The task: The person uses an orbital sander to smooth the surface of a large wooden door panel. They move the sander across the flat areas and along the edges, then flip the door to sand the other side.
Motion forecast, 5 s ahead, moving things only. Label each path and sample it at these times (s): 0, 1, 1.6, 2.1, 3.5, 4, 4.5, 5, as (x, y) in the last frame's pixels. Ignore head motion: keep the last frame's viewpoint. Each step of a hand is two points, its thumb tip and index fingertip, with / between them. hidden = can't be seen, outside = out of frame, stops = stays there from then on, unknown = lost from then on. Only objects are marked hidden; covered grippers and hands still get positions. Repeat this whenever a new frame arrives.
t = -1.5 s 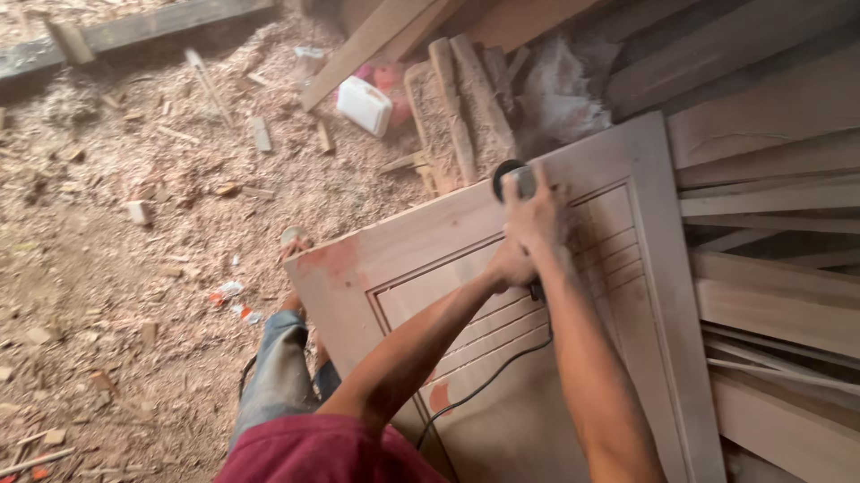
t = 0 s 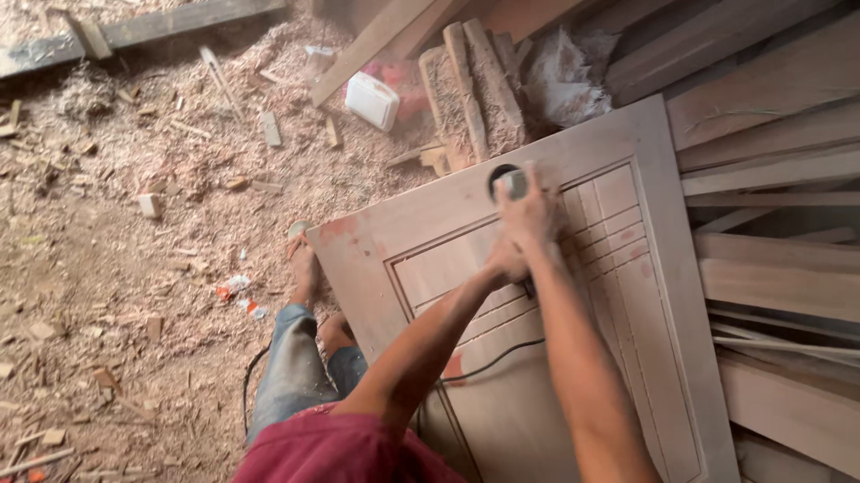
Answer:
corded handheld disc sander: (513, 192) (477, 208) (505, 192) (347, 238) (506, 394) (497, 365) (458, 281) (460, 301)
left hand: (542, 234)/(531, 204) (528, 253)/(512, 229) (542, 236)/(526, 216) (407, 273)/(391, 257) unknown
right hand: (497, 184)/(531, 159) (465, 211)/(488, 177) (491, 189)/(522, 166) (325, 240)/(342, 202) (507, 393)/(517, 393) (493, 361)/(511, 365) (444, 277)/(481, 273) (447, 301)/(479, 294)

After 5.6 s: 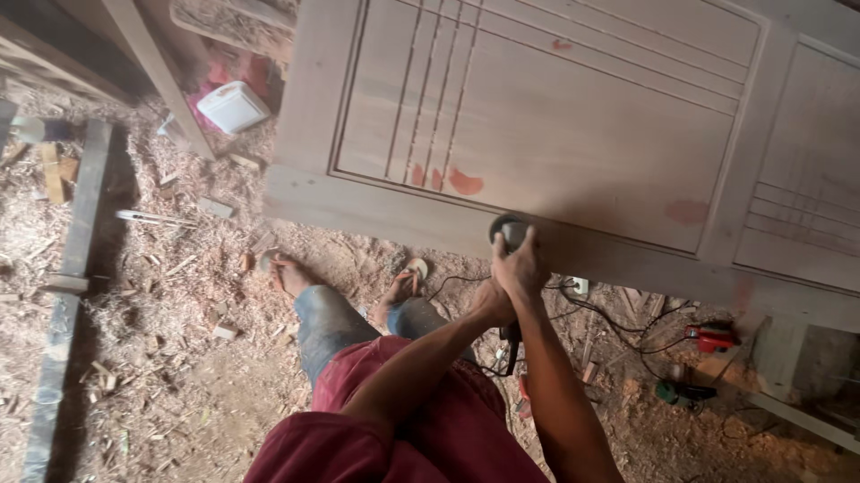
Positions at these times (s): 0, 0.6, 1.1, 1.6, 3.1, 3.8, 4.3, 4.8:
corded handheld disc sander: (512, 237) (377, 220) (283, 221) (304, 227) (467, 245) (337, 214) (524, 242) (562, 237)
right hand: (502, 238)/(536, 228) (364, 229)/(392, 200) (268, 231)/(296, 197) (290, 242)/(312, 207) (455, 246)/(487, 233) (325, 227)/(349, 190) (516, 246)/(543, 227) (550, 235)/(570, 221)

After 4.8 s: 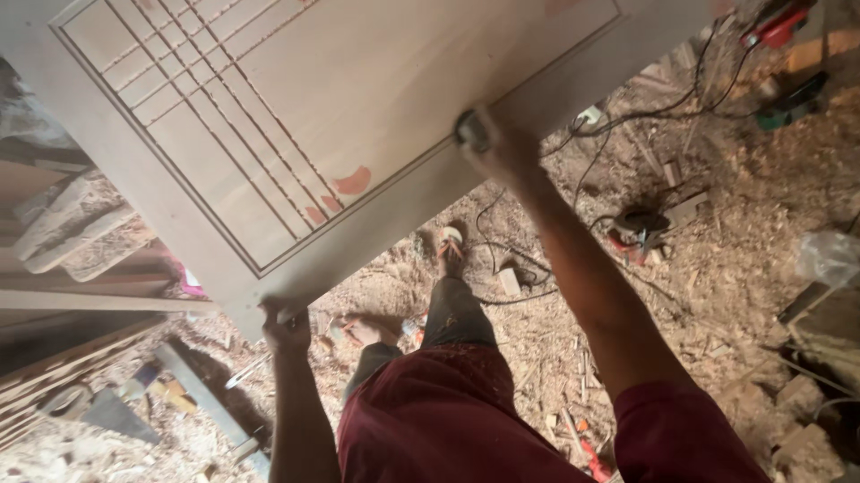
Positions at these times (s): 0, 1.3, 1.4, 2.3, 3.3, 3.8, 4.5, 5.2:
corded handheld disc sander: (476, 134) (513, 115) (488, 130) (510, 127) (551, 101) (564, 89) (661, 15) (525, 102)
left hand: (261, 300)/(273, 295) (262, 266)/(276, 266) (264, 263)/(279, 263) (318, 230)/(322, 225) (379, 206)/(399, 186) (402, 189)/(409, 185) (394, 183)/(410, 175) (409, 191)/(423, 180)
right hand: (464, 143)/(469, 114) (510, 130)/(520, 84) (488, 144)/(491, 107) (513, 145)/(508, 96) (552, 112)/(542, 94) (565, 104)/(557, 51) (651, 32)/outside (535, 120)/(519, 92)

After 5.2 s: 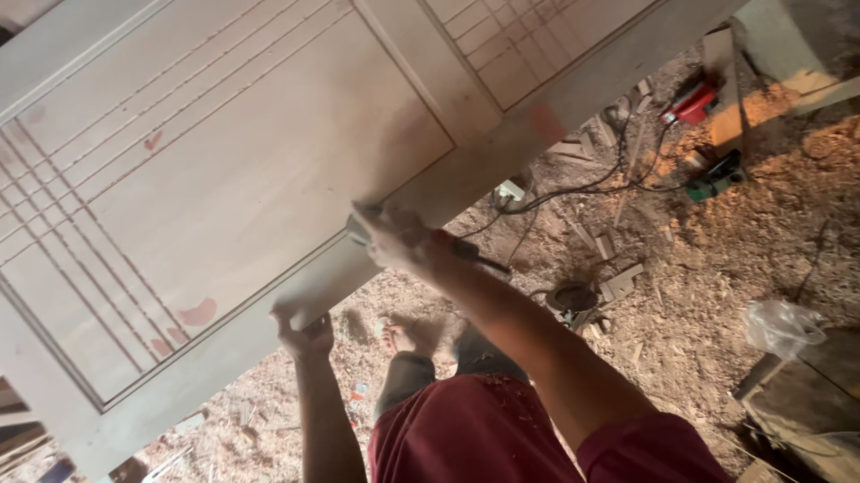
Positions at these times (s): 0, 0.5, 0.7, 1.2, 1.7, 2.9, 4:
corded handheld disc sander: (365, 228) (463, 150) (502, 126) (525, 121) (438, 189) (498, 151) (490, 185)
left hand: (269, 310)/(290, 294) (282, 287)/(303, 276) (292, 282)/(312, 269) (310, 273)/(332, 266) (336, 261)/(356, 251) (306, 270)/(325, 265) (329, 273)/(328, 267)
right hand: (379, 245)/(359, 218) (468, 170)/(461, 120) (505, 145)/(507, 92) (523, 139)/(535, 87) (443, 207)/(433, 156) (502, 167)/(500, 117) (494, 204)/(483, 154)

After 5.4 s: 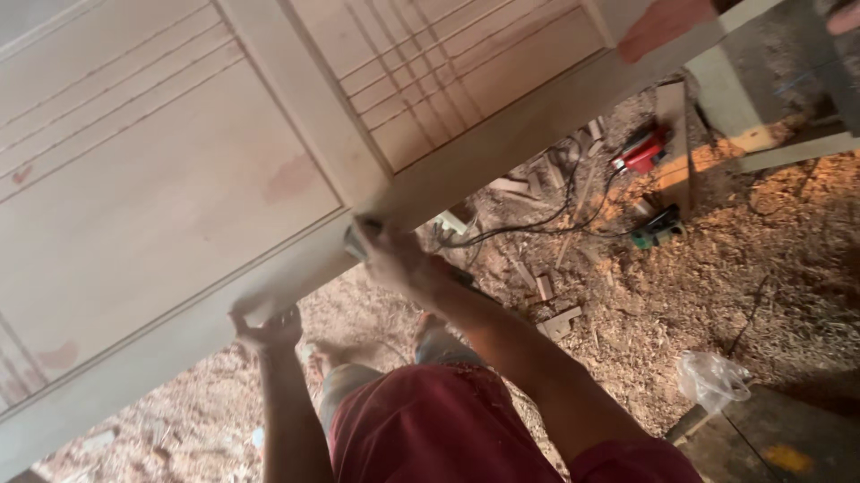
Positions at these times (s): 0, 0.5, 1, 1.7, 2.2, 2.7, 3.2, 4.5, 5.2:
corded handheld disc sander: (363, 241) (496, 158) (523, 136) (433, 183) (565, 114) (494, 131) (444, 153) (466, 150) (644, 53)
left hand: (230, 305)/(257, 291) (255, 279)/(278, 265) (272, 259)/(292, 256) (301, 260)/(309, 253) (302, 245)/(311, 236) (328, 229)/(340, 220) (313, 243)/(330, 226) (328, 221)/(348, 226) (318, 217)/(332, 210)
right hand: (368, 257)/(351, 211) (491, 173)/(505, 127) (512, 150)/(528, 100) (438, 206)/(429, 155) (558, 134)/(572, 77) (491, 148)/(494, 107) (444, 175)/(437, 124) (471, 167)/(458, 114) (636, 77)/(662, 14)

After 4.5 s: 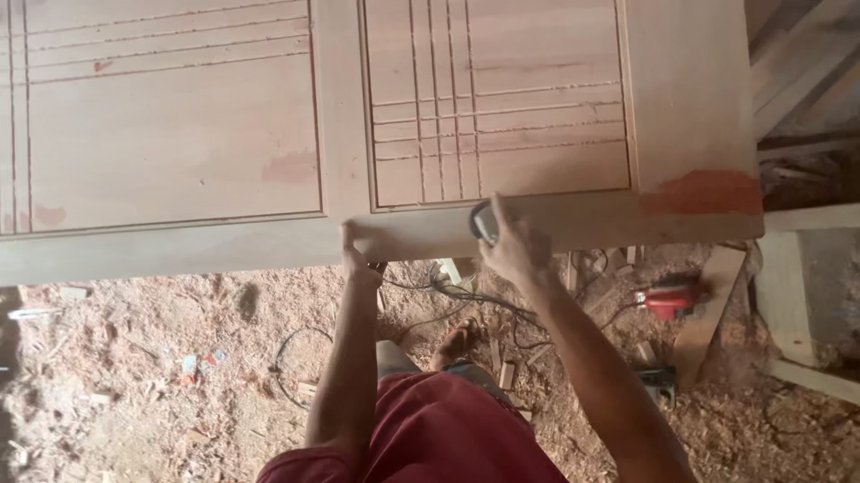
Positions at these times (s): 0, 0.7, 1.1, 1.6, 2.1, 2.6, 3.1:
corded handheld disc sander: (489, 224) (688, 216) (556, 232) (707, 244) (584, 241) (760, 238) (639, 241)
left hand: (342, 225)/(359, 236) (335, 218)/(351, 217) (362, 215)/(372, 216) (366, 220)/(380, 224) (393, 224)/(399, 223) (394, 227)/(406, 231) (440, 235)/(452, 236)
right hand: (486, 241)/(496, 190) (671, 233)/(717, 190) (552, 246)/(573, 202) (686, 255)/(737, 215) (570, 263)/(597, 217) (747, 263)/(784, 207) (637, 268)/(647, 216)

